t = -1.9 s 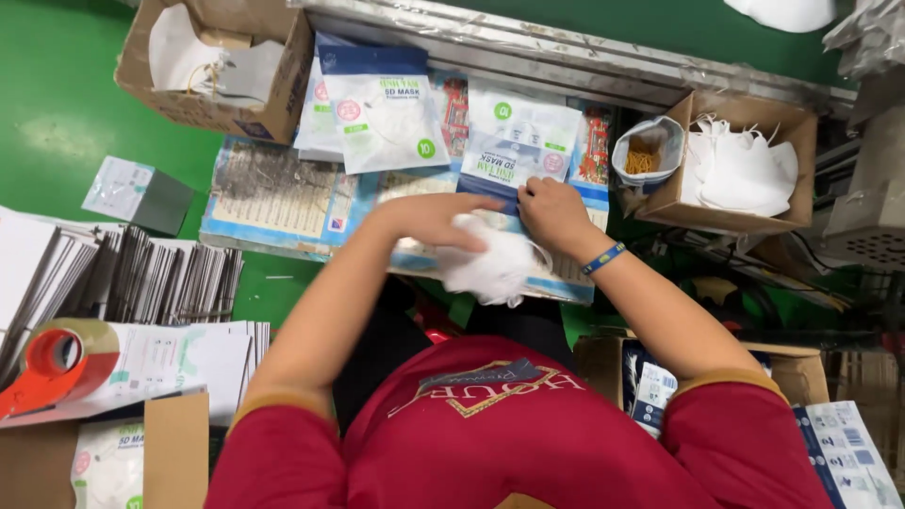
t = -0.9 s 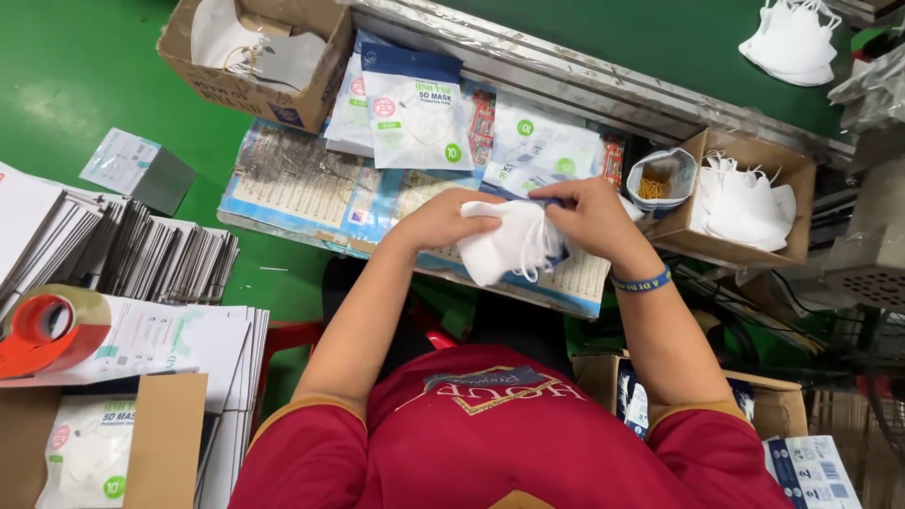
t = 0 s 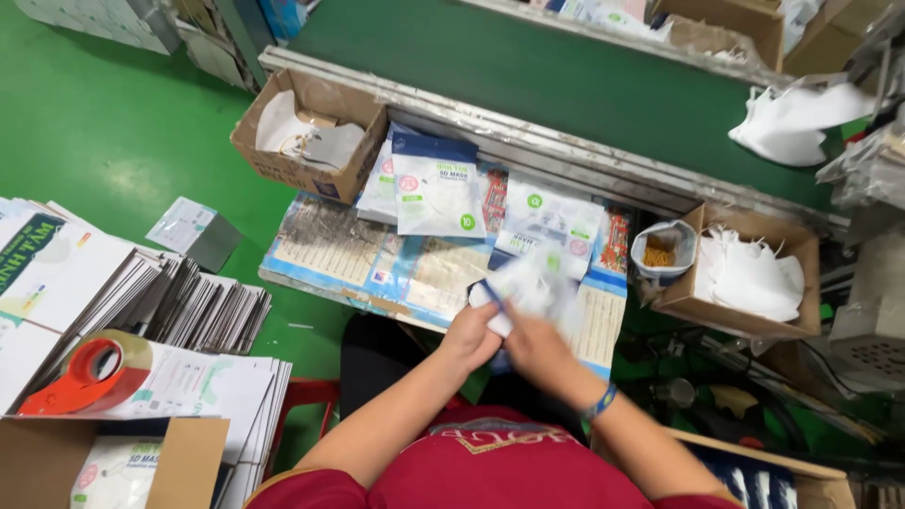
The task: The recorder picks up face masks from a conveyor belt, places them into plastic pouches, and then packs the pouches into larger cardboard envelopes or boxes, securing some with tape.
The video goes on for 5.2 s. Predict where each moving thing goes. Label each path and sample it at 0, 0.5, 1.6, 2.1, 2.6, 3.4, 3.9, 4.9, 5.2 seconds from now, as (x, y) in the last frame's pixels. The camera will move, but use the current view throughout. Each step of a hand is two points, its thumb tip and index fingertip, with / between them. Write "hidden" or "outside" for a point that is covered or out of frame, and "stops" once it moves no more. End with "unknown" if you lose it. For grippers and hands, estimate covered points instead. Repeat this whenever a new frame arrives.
white and navy mask pouch: (534, 297) (543, 420) (485, 334) (438, 186) (433, 212) (405, 306) hidden hidden hidden
stack of filled mask pouches: (427, 182) (427, 182) (427, 182) (430, 180) (430, 198) (403, 296) (308, 417) (111, 505) outside
printed white cardboard box: (113, 465) (113, 465) (113, 465) (113, 465) (113, 465) (113, 465) (113, 465) (113, 465) outside
left hand: (502, 300)/(511, 284) (518, 423)/(514, 422) (446, 308)/(442, 301) (423, 191)/(374, 159) (416, 227)/(391, 205) (398, 334)/(385, 298) (268, 471)/(264, 413) (165, 473)/(113, 469) outside/(141, 508)
right hand: (512, 334)/(505, 300) (531, 418)/(522, 385) (518, 293)/(515, 288) (458, 182)/(492, 170) (443, 220)/(450, 208) (421, 346)/(426, 300) (413, 421)/(388, 371) (206, 423)/(207, 412) outside/(162, 490)

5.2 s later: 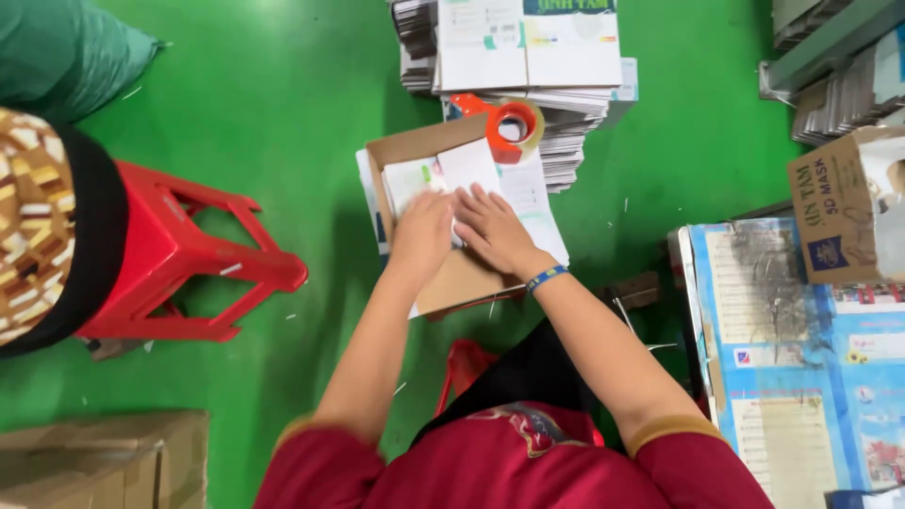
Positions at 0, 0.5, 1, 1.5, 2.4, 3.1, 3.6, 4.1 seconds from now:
printed white cardboard box: (443, 212) (443, 198) (446, 211) (456, 236) (443, 240) stops
orange tape dispenser: (503, 126) (503, 126) (503, 126) (503, 126) (497, 215) (490, 221) stops
left hand: (449, 219)/(449, 194) (457, 258)/(462, 228) (439, 234)/(374, 184) (417, 226)/(409, 198) (421, 211)/(412, 189) (436, 185)/(454, 201) (444, 192)/(461, 214) (454, 211)/(467, 211)
right hand: (459, 222)/(456, 196) (500, 184)/(476, 184) (454, 214)/(469, 188) (529, 183)/(543, 155) (532, 209)/(533, 208) (520, 218)/(522, 214) (523, 218)/(522, 213) (529, 222)/(528, 218)

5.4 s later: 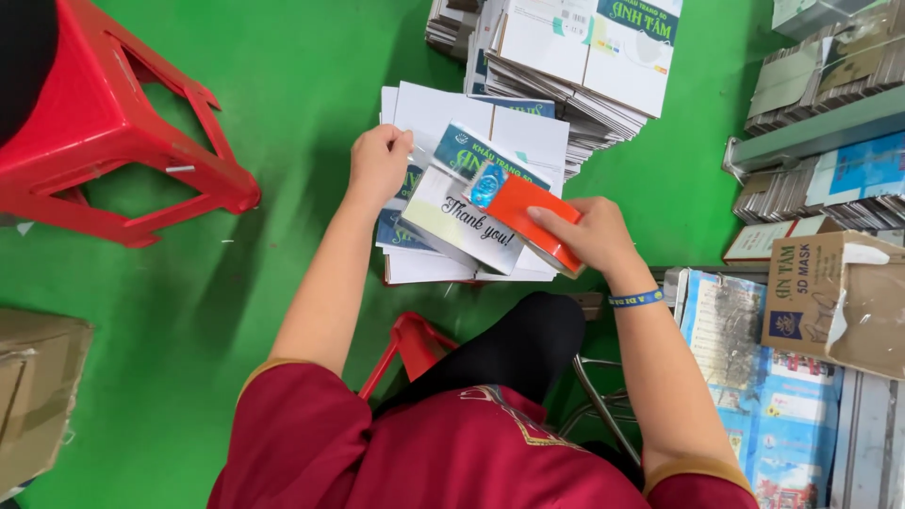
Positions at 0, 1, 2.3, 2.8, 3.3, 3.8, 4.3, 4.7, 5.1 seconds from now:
printed white cardboard box: (471, 202) (476, 206) (495, 199) (487, 197) (482, 215) (655, 205) (780, 13) stops
orange tape dispenser: (526, 213) (515, 211) (580, 276) (541, 130) (600, 134) stops
printed white cardboard box: (590, 47) (590, 47) (590, 47) (590, 47) (590, 47) (590, 47) (635, 16) (691, 22) (589, 176)
left hand: (409, 134)/(407, 149) (417, 151)/(425, 133) (479, 180)/(478, 132) (480, 192)/(484, 151) (437, 166)/(443, 160) (590, 153)/(583, 177) (595, 90)/(591, 54) (641, 29)/(642, 25) (533, 132)/(564, 135)
right hand: (534, 215)/(554, 227) (512, 205)/(545, 225) (589, 239)/(582, 267) (563, 126)/(549, 124) (548, 234)/(517, 217) (688, 251)/(696, 224) (776, 337)/(757, 317) (749, 345)/(729, 335) (625, 228)/(608, 202)

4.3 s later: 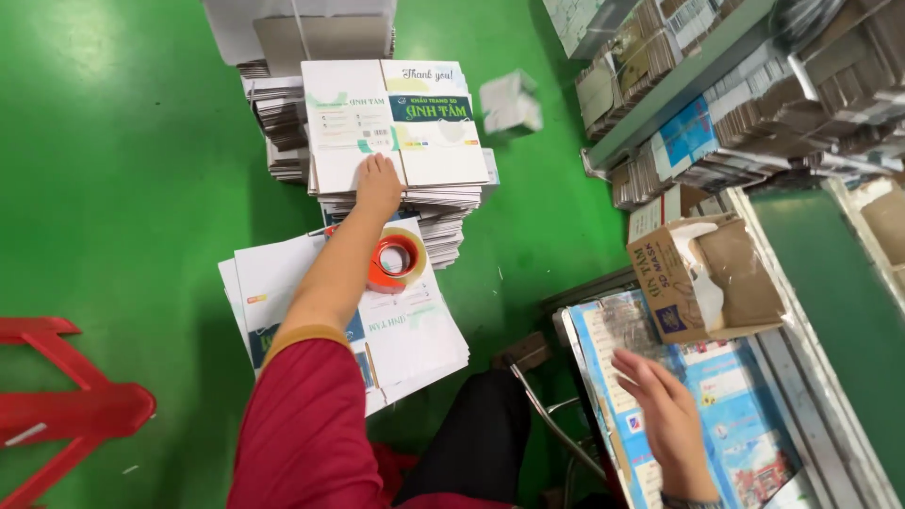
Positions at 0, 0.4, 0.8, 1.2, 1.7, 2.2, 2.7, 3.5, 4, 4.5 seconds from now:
orange tape dispenser: (389, 260) (389, 260) (389, 260) (389, 260) (389, 260) (389, 260) (389, 260) (373, 258) (445, 263) (398, 406)
printed white cardboard box: (393, 124) (397, 146) (329, 358) (326, 377) (367, 352) (354, 344) (309, 392) (341, 404) (339, 399) (304, 469)
left hand: (405, 187)/(384, 161) (376, 160)/(375, 156) (278, 345)/(307, 335) (335, 412)/(346, 381) (387, 438)/(349, 345) (359, 382)/(363, 337) (278, 376)/(209, 328) (266, 398)/(258, 378) (278, 388)/(273, 364) (237, 407)/(205, 372)
right hand: (642, 369)/(623, 351) (623, 390)/(606, 383) (416, 384)/(403, 351) (391, 363)/(386, 342) (410, 317)/(409, 298) (410, 324)/(416, 286) (335, 389)/(315, 374) (372, 306)/(380, 276) (463, 269)/(461, 272) (413, 411)/(417, 400)

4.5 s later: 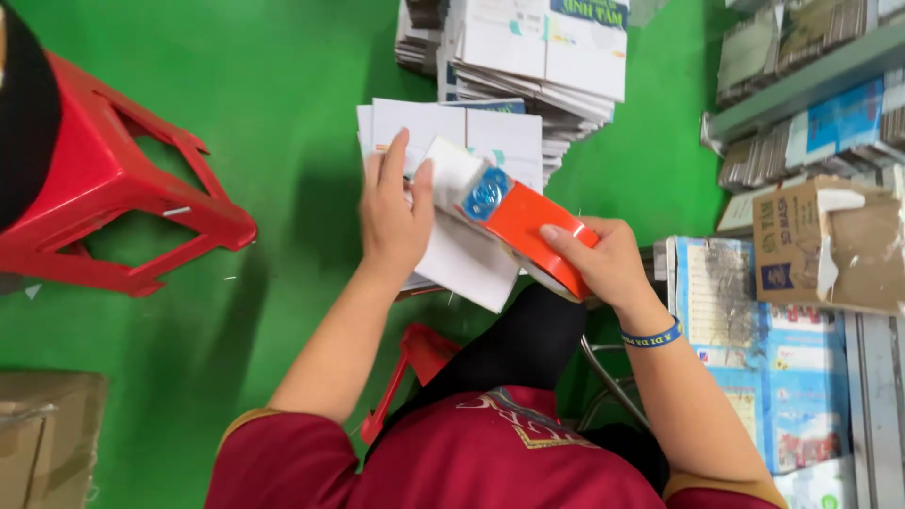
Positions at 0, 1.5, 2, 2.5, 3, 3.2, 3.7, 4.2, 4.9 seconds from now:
orange tape dispenser: (529, 230) (524, 206) (484, 188) (479, 188) (483, 197) (484, 195) (585, 233) (543, 261) (521, 124)
printed white cardboard box: (464, 233) (424, 199) (424, 199) (424, 199) (424, 199) (434, 204) (454, 194) (463, 184) (458, 191)
left hand: (427, 166)/(406, 132) (390, 146)/(392, 145) (345, 127)/(352, 142) (345, 137)/(350, 155) (356, 173)/(326, 151) (417, 168)/(397, 109) (422, 171)/(395, 114) (418, 181)/(409, 129) (428, 202)/(422, 152)
right hand: (550, 231)/(546, 233) (543, 189)/(548, 197) (485, 176)/(524, 196) (465, 164)/(521, 189) (467, 169)/(523, 193) (464, 174)/(525, 196) (594, 226)/(604, 225) (555, 214)/(540, 227) (443, 184)/(475, 133)

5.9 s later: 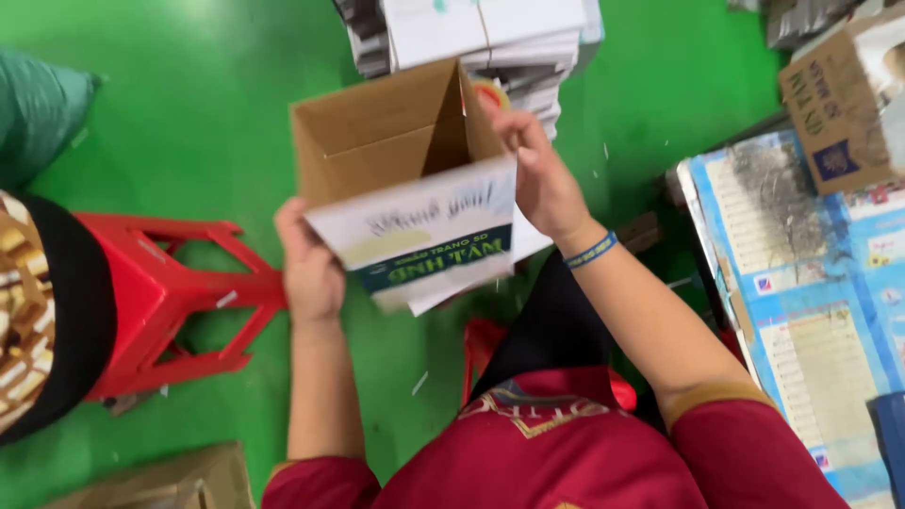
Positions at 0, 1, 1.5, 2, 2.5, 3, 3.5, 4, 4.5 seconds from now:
printed white cardboard box: (407, 184) (415, 159) (416, 205) (556, 231) (604, 268) (669, 317) (762, 389) stops
stack of white face masks: hidden hidden hidden outside outside outside (863, 439) (874, 439) outside
left hand: (330, 234)/(311, 199) (450, 230)/(434, 215) (451, 235)/(422, 232) (458, 176)/(448, 157) outside outside (813, 407)/(882, 372) (814, 406)/(842, 386) (877, 415)/(872, 377)
right hand: (520, 164)/(502, 142) (493, 152)/(491, 135) (820, 402)/(810, 357) outside outside outside (841, 436)/(881, 399) (822, 443)/(836, 413) outside

